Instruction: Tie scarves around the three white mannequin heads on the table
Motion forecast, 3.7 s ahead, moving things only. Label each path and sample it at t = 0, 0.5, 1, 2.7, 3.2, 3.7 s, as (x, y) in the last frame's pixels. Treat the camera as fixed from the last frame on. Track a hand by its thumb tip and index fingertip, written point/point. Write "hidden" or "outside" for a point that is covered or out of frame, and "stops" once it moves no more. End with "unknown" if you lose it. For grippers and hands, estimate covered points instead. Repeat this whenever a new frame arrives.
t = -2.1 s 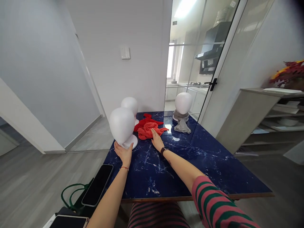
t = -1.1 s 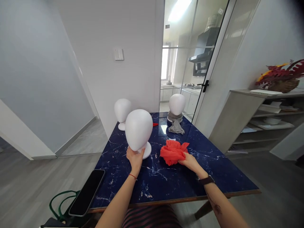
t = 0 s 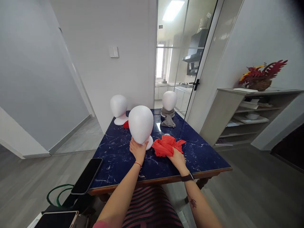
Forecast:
coral red scarf: (167, 146) (156, 173) (153, 174) (182, 155) (158, 166) (170, 148)
left hand: (146, 141)/(132, 137) (157, 186)/(150, 171) unknown
right hand: (167, 152)/(168, 148) (164, 182)/(160, 169) (171, 175)/(168, 173) unknown

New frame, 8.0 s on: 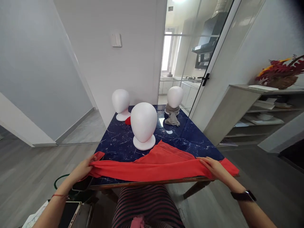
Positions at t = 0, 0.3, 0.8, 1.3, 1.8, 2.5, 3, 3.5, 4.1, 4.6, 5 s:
coral red scarf: (161, 166) (159, 164) (161, 165) (157, 162) (156, 166) (146, 169) (154, 160) (166, 152) (168, 131) (161, 124) (161, 141)
left hand: (91, 167)/(98, 162) (106, 168)/(115, 159) (118, 170)/(120, 170) (142, 170)/(144, 159) (140, 170)/(146, 164) (135, 175)/(137, 163) (129, 179)/(134, 170) (146, 210)/(145, 209) (127, 167)/(127, 175) (123, 117)/(124, 118) (135, 145)/(138, 143)
right hand: (201, 160)/(196, 159) (192, 169)/(188, 161) (196, 165)/(193, 167) (166, 168)/(162, 159) (167, 160)/(165, 163) (152, 171)/(149, 164) (164, 158)/(158, 153) (175, 144)/(167, 137) (185, 119)/(185, 112) (155, 107)/(156, 107) (156, 133)/(155, 134)

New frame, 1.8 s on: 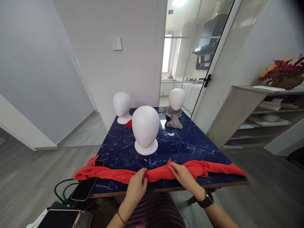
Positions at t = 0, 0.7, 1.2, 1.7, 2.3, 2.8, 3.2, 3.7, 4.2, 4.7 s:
coral red scarf: (159, 172) (149, 176) (157, 167) (171, 159) (172, 137) (164, 127) (164, 145) (168, 141) stops
left hand: (143, 177)/(149, 170) (137, 182)/(139, 169) (131, 187)/(136, 178) (150, 226)/(150, 224) (129, 175)/(129, 184) (124, 121)/(125, 122) (137, 149)/(140, 147) (139, 172)/(141, 168) (137, 151)/(134, 147) (140, 147)/(138, 147)
right hand: (171, 167)/(168, 169) (155, 178)/(152, 171) (168, 165)/(161, 159) (180, 151)/(171, 143) (190, 123)/(190, 116) (157, 110)/(158, 110) (158, 137)/(157, 138) (155, 137)/(153, 137) stops

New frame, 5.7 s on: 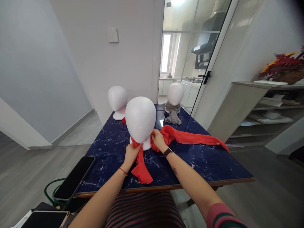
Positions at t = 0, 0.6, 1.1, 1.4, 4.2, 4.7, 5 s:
coral red scarf: (166, 134) (167, 134) (167, 135) (165, 140) (122, 121) (136, 143) (140, 144)
left hand: (143, 144)/(137, 151) (144, 144)/(137, 152) (143, 144)/(138, 151) (143, 144)/(138, 151) (135, 142)/(139, 141) (135, 141)/(139, 147) (136, 141)/(139, 150)
right hand: (152, 134)/(151, 134) (152, 134)/(154, 135) (152, 134)/(153, 135) (152, 142)/(154, 146) (114, 86)/(118, 87) unknown

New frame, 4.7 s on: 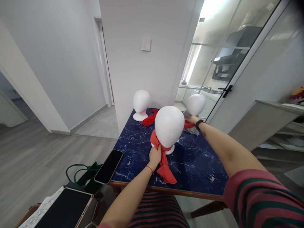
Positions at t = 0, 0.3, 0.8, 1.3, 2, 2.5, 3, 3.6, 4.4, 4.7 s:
coral red scarf: (159, 146) (161, 147) (165, 153) (167, 152) (169, 152) (171, 158) (171, 158) (171, 154) stops
left hand: (159, 144)/(161, 149) (160, 144)/(161, 152) (164, 145)/(162, 152) (167, 151)/(165, 156) (173, 158)/(171, 156) (168, 166)/(168, 164) (180, 186)/(181, 180) (172, 163)/(172, 159) (169, 161)/(171, 157) (171, 162)/(173, 157)

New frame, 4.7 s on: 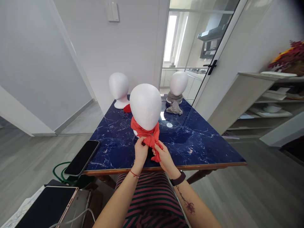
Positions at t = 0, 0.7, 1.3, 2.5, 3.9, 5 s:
left hand: (148, 143)/(150, 139) (151, 143)/(150, 143) (149, 144)/(145, 141) (149, 150)/(151, 151) (136, 130)/(136, 128) (132, 129)/(132, 131)
right hand: (154, 143)/(153, 141) (155, 143)/(154, 142) (154, 143)/(153, 142) (155, 144)/(155, 142) (159, 118)/(159, 119) (159, 119)/(158, 122)

